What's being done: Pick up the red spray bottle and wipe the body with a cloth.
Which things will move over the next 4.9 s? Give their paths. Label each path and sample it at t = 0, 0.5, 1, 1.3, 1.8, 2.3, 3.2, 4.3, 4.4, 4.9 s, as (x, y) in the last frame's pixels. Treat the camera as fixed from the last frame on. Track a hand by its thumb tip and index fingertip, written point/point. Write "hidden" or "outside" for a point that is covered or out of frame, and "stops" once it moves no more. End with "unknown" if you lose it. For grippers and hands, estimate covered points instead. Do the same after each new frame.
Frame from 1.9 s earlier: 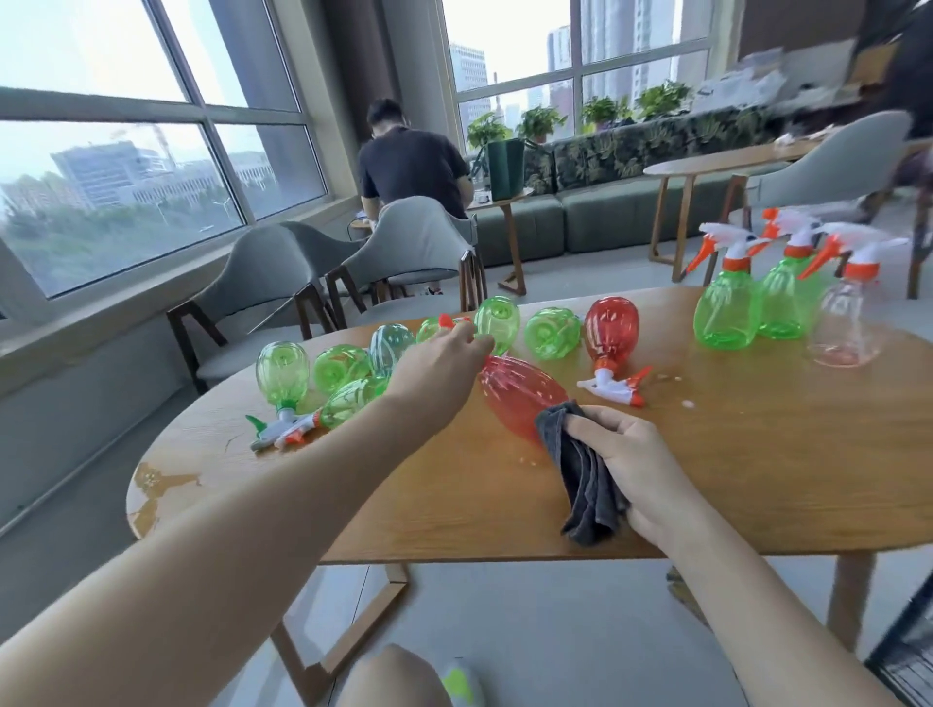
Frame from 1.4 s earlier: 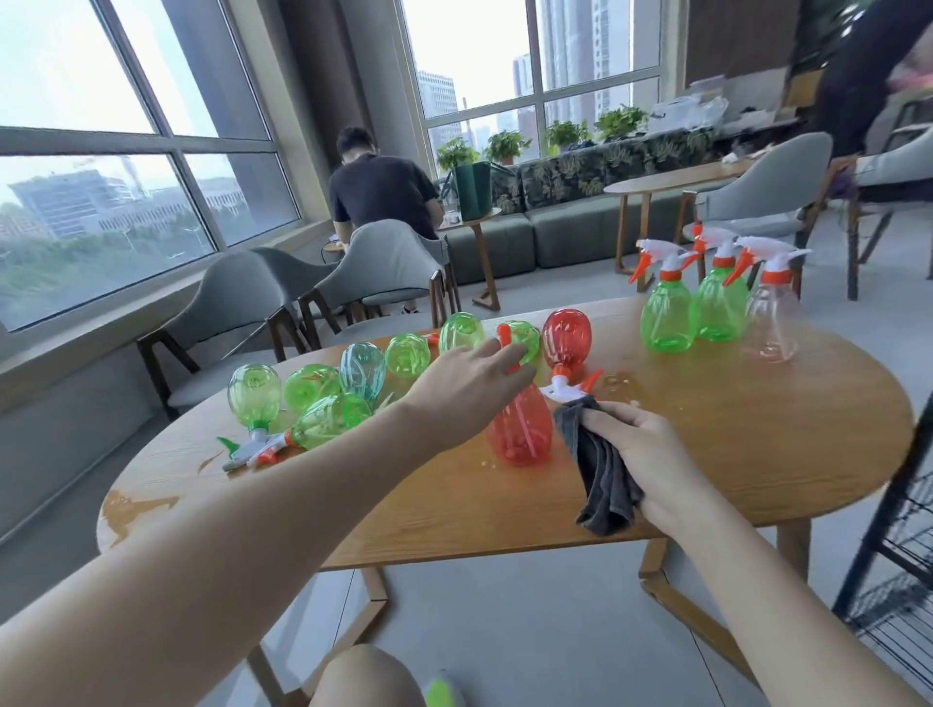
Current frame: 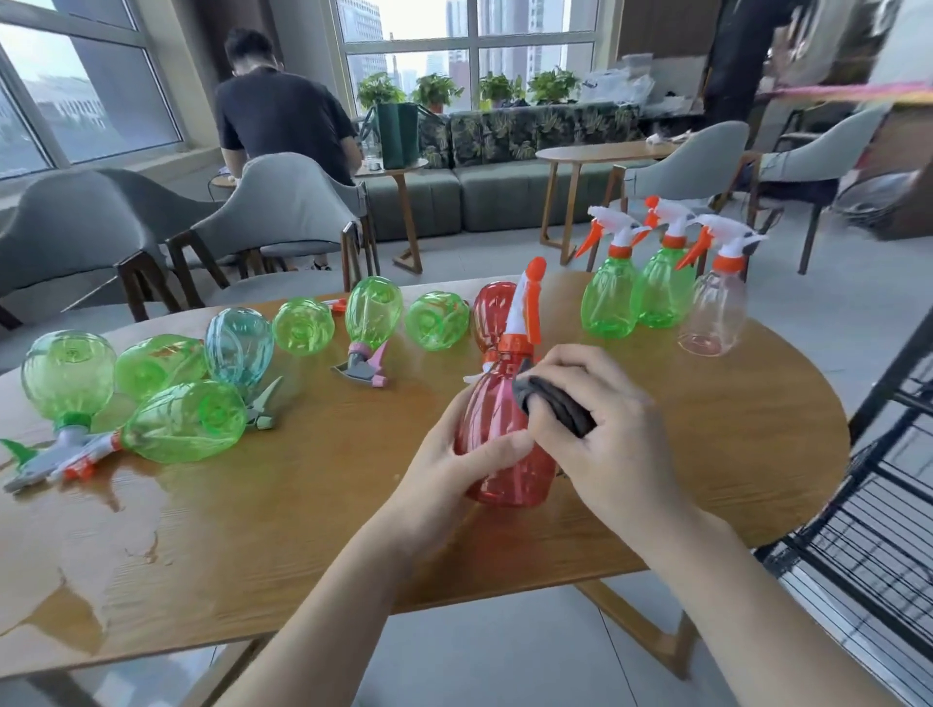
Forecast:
dark gray cloth: (555, 404) (558, 442) (515, 505) (536, 452) (547, 436) (494, 499) (534, 465) (542, 443) (514, 484) (569, 408)
left hand: (533, 440)/(519, 390) (506, 411)/(509, 385) (487, 396)/(487, 393) (499, 410)/(517, 398) (505, 415)/(515, 403) (475, 397)/(507, 420) (480, 401)/(505, 412) (486, 402)/(522, 410) (474, 399)/(522, 416) (487, 409)/(529, 406)
right hand: (539, 389)/(529, 372) (540, 429)/(523, 416) (507, 479)/(491, 472) (532, 425)/(517, 415) (537, 416)/(523, 402) (491, 475)/(480, 460) (528, 441)/(511, 425) (529, 430)/(516, 409) (507, 453)/(495, 436) (556, 394)/(544, 369)

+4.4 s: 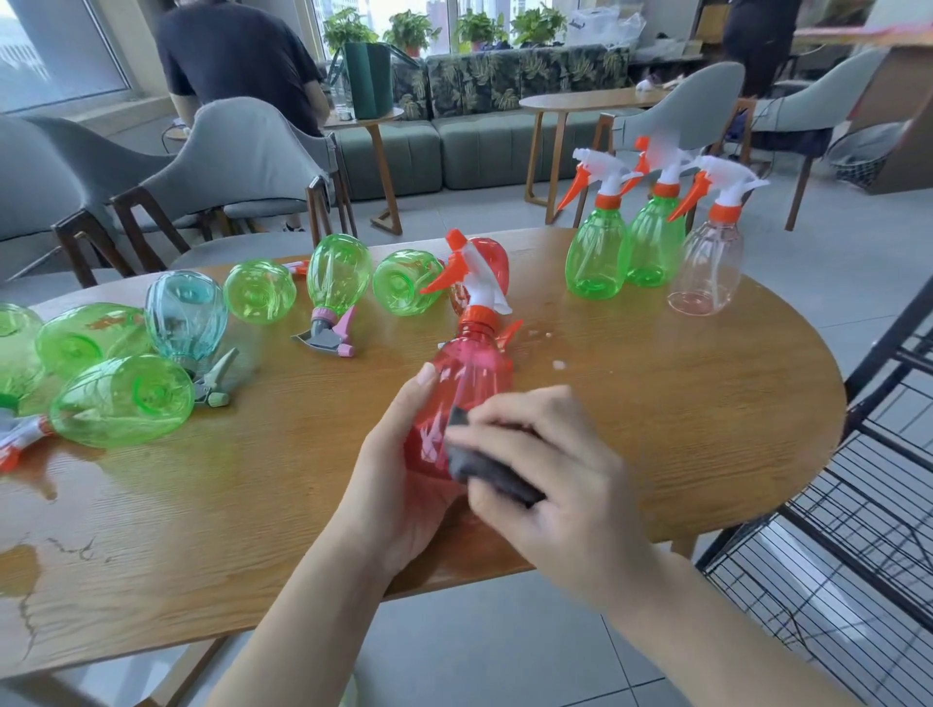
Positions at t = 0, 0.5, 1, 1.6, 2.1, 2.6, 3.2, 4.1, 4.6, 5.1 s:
red spray bottle: (466, 388) (487, 403) (488, 412) (489, 408) (485, 408) (483, 412) (471, 397) (496, 411) (484, 402) (491, 414)
dark gray cloth: (488, 466) (551, 379) (542, 394) (551, 378) (538, 395) (529, 401) (513, 439) (548, 388) (499, 451) (546, 403)
left hand: (443, 370)/(499, 388) (457, 381)/(506, 377) (471, 382)/(509, 382) (456, 385)/(506, 382) (464, 382)/(514, 384) (465, 393)/(508, 392) (462, 371)/(513, 384) (486, 395)/(508, 377) (467, 376)/(488, 382) (475, 398)/(499, 385)
right hand: (480, 432)/(467, 412) (536, 362)/(523, 334) (527, 377)/(511, 353) (536, 361)/(519, 329) (520, 386)/(513, 357) (517, 383)/(507, 359) (499, 418)/(483, 397) (537, 378)/(523, 351) (494, 424)/(480, 399) (538, 393)/(521, 362)

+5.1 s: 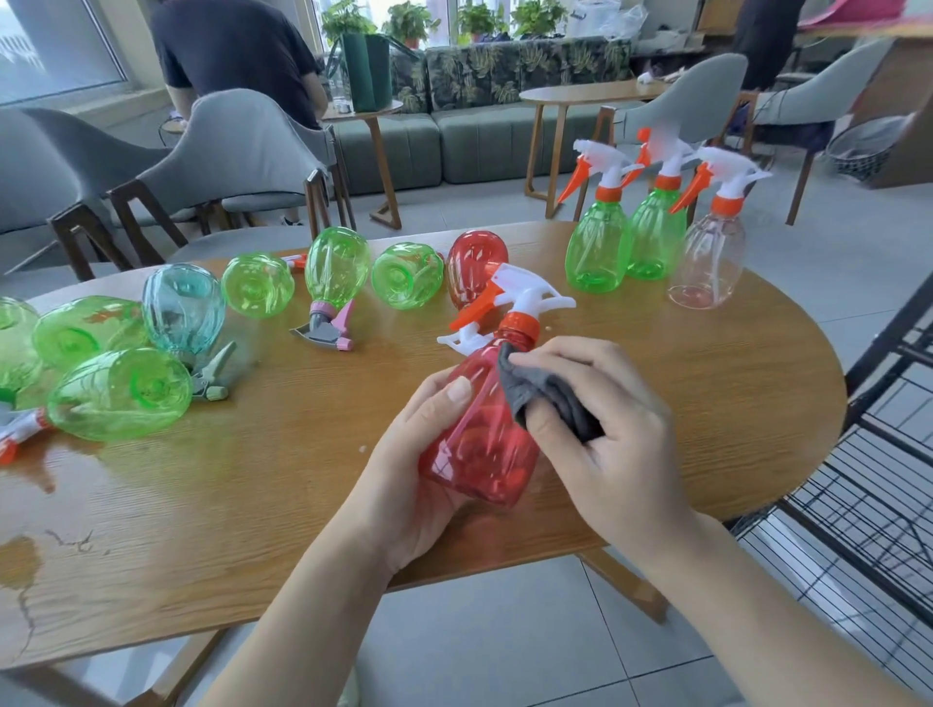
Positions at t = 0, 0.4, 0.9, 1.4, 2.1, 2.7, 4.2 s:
red spray bottle: (490, 407) (473, 398) (481, 404) (476, 400) (494, 409) (476, 406) (487, 407)
dark gray cloth: (545, 395) (463, 491) (540, 396) (473, 482) (550, 393) (501, 443) (541, 407)
left hand: (474, 390)/(498, 377) (450, 360)/(507, 395) (467, 382)/(511, 378) (457, 366)/(517, 394) (484, 393)/(510, 382) (462, 381)/(511, 388) (483, 387)/(508, 379)
right hand: (537, 385)/(520, 354) (462, 470)/(448, 441) (534, 383)/(518, 349) (472, 452)/(457, 429) (542, 383)/(527, 350) (498, 419)/(484, 391) (533, 394)/(517, 359)

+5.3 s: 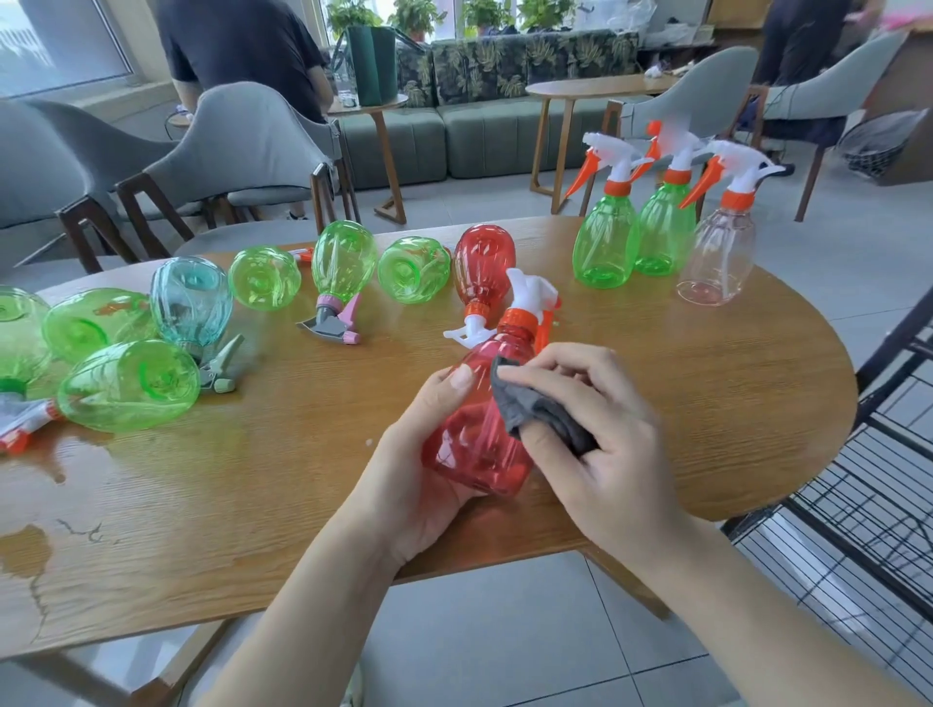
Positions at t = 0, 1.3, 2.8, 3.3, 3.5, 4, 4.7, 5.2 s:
red spray bottle: (487, 398) (491, 394) (493, 396) (487, 391) (494, 392) (507, 404) (497, 400) (511, 404)
dark gray cloth: (538, 410) (544, 400) (540, 413) (470, 483) (526, 409) (568, 387) (555, 391) (572, 384)
left hand: (483, 373)/(506, 374) (477, 371)/(523, 374) (487, 379)/(507, 375) (454, 364)/(517, 400) (465, 364)/(518, 372) (503, 382)/(524, 382) (487, 378)/(523, 371) (498, 388)/(534, 377)
right hand: (529, 396)/(509, 360) (536, 379)/(520, 345) (535, 393)/(516, 355) (469, 463)/(454, 433) (537, 382)/(521, 354) (559, 373)/(542, 340) (551, 370)/(538, 338) (566, 360)/(554, 332)

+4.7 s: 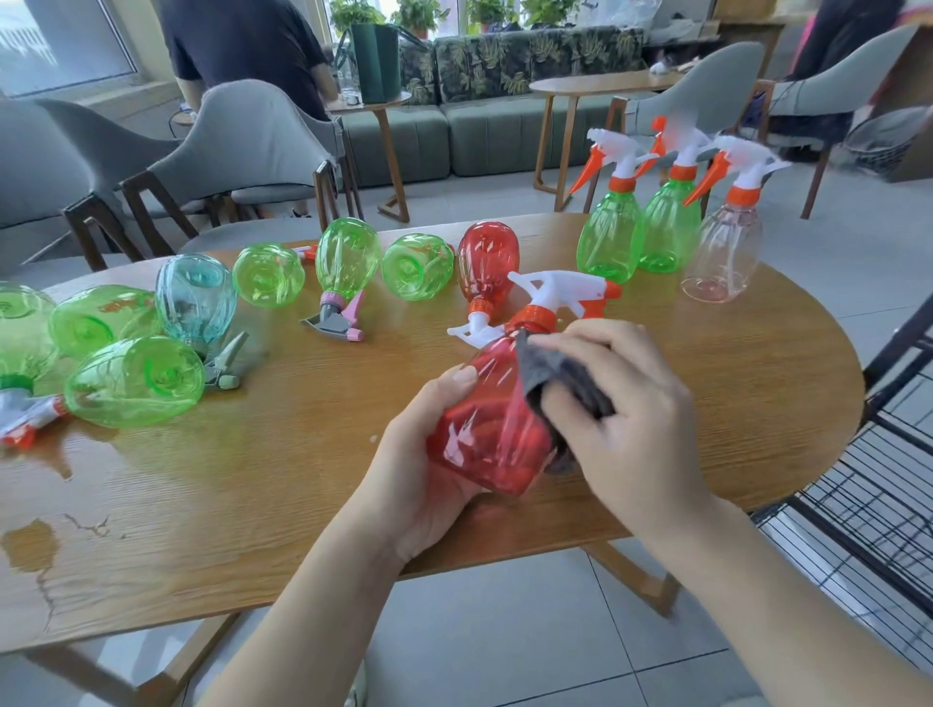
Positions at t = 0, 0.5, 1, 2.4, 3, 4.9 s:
red spray bottle: (501, 396) (515, 400) (490, 394) (504, 399) (491, 384) (445, 358)
dark gray cloth: (560, 388) (576, 380) (526, 408) (557, 375) (517, 464) (503, 443)
left hand: (491, 374)/(527, 368) (502, 384)/(538, 374) (470, 367)/(523, 370) (472, 363)/(533, 369) (455, 357)/(530, 373) (414, 312)/(469, 315)
right hand: (556, 366)/(542, 334) (571, 356)/(559, 328) (535, 382)/(522, 355) (571, 369)/(550, 329) (501, 444)/(497, 406) (523, 397)/(508, 380)

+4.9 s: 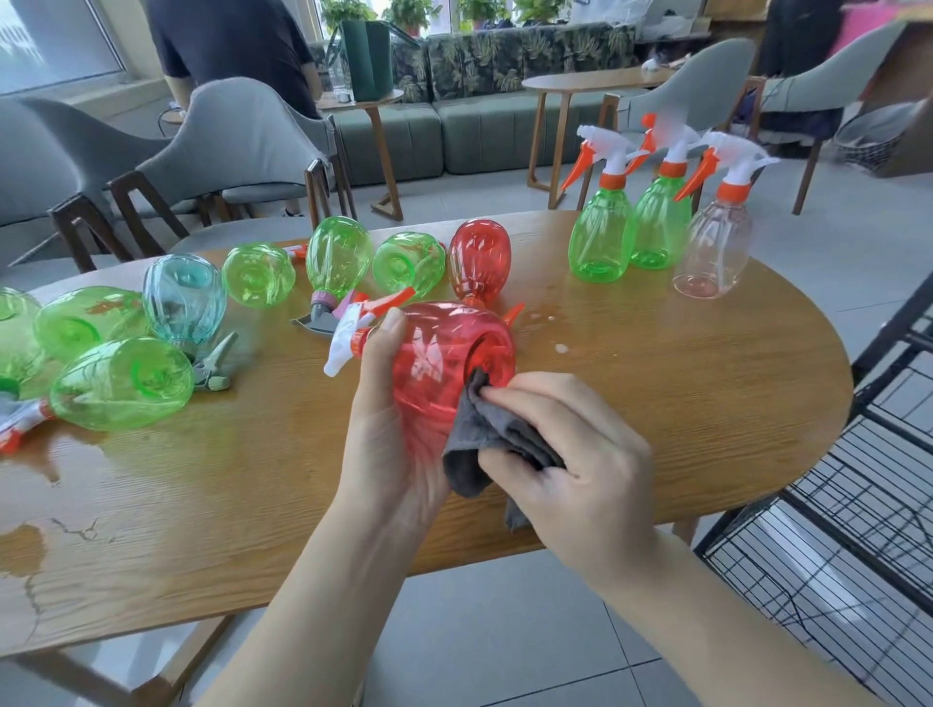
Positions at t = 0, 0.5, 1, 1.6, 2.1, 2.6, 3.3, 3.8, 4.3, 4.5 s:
red spray bottle: (434, 357) (476, 378) (521, 402) (520, 403) (518, 405) (505, 404) (496, 400) (497, 398) (506, 392) (516, 397)
dark gray cloth: (493, 442) (612, 341) (598, 317) (598, 312) (610, 313) (581, 341) (590, 327) (576, 343) (619, 311) (611, 338)
left hand: (402, 311)/(459, 314) (491, 354)/(470, 333) (554, 449)/(526, 351) (553, 456)/(529, 352) (550, 460)/(523, 356) (547, 454)/(508, 352) (532, 451)/(500, 356) (526, 450)/(500, 355) (527, 467)/(517, 345) (534, 481)/(530, 347)
right hand: (512, 395)/(497, 378) (609, 316)/(613, 293) (608, 288)/(607, 273) (610, 300)/(610, 280) (617, 294)/(618, 269) (584, 332)/(586, 302) (603, 275)/(581, 300) (577, 317)/(552, 299) (634, 270)/(615, 256) (620, 284)/(602, 273)

